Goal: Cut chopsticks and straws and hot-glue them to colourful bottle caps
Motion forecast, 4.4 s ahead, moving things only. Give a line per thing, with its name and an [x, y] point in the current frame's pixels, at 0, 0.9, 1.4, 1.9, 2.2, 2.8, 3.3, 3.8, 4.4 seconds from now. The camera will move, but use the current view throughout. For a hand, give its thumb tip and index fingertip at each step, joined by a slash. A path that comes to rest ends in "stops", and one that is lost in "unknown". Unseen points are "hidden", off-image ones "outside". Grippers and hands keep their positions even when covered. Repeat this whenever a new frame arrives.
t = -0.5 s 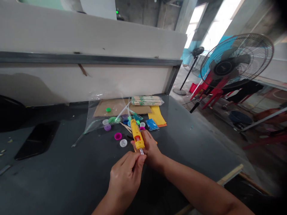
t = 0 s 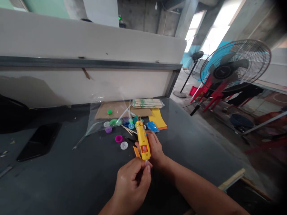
yellow hot glue gun: [143, 141] [147, 132] [145, 130] [145, 129] [145, 125] [142, 132] stops
translucent glue stick: [147, 162] [162, 139] [159, 132] [157, 131] [157, 131] [155, 129] stops
left hand: [147, 165]/[152, 170] [119, 140]/[119, 138] [118, 143]/[117, 135] [119, 142]/[120, 134] [123, 142]/[123, 135] [122, 136]/[122, 131] [123, 138]/[125, 130] stops
right hand: [140, 144]/[139, 137] [139, 138]/[139, 139] [142, 136]/[140, 136] [140, 129]/[140, 129] [140, 130]/[139, 131] [137, 135]/[137, 142] [135, 137]/[137, 146] [135, 136]/[139, 145] [135, 137]/[140, 147]

